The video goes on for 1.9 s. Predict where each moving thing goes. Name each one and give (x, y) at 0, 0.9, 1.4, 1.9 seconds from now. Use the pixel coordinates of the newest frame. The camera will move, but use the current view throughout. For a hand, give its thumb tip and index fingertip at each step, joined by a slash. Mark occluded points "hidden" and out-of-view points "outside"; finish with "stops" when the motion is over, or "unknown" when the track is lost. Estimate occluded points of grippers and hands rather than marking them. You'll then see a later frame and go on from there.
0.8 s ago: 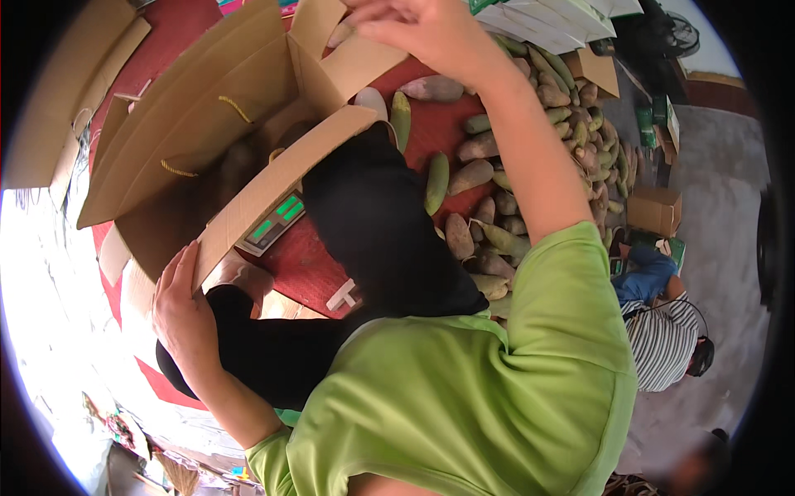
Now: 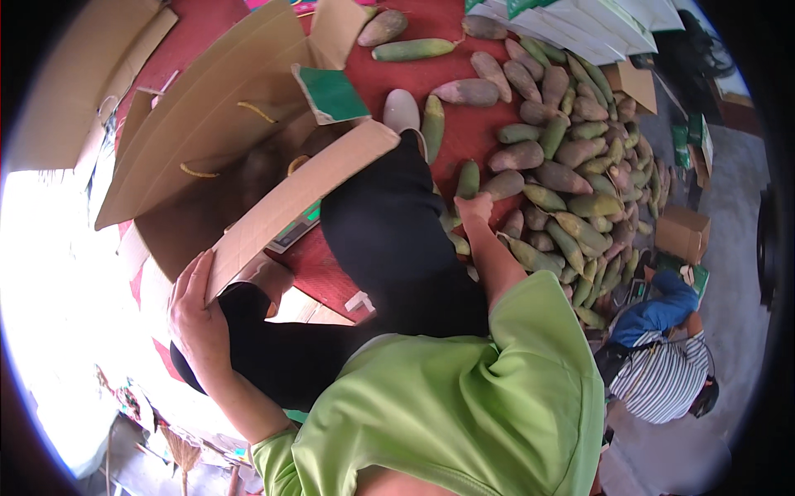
long green radish: (468, 182) (504, 113) (177, 146) (209, 200)
left hand: (202, 295)/(206, 254) (213, 285)/(215, 248) (219, 280)/(217, 244) (213, 275)/(214, 243)
right hand: (453, 199)/(476, 196) (513, 135)/(507, 127) (269, 120)/(248, 66) (186, 152)/(167, 135)

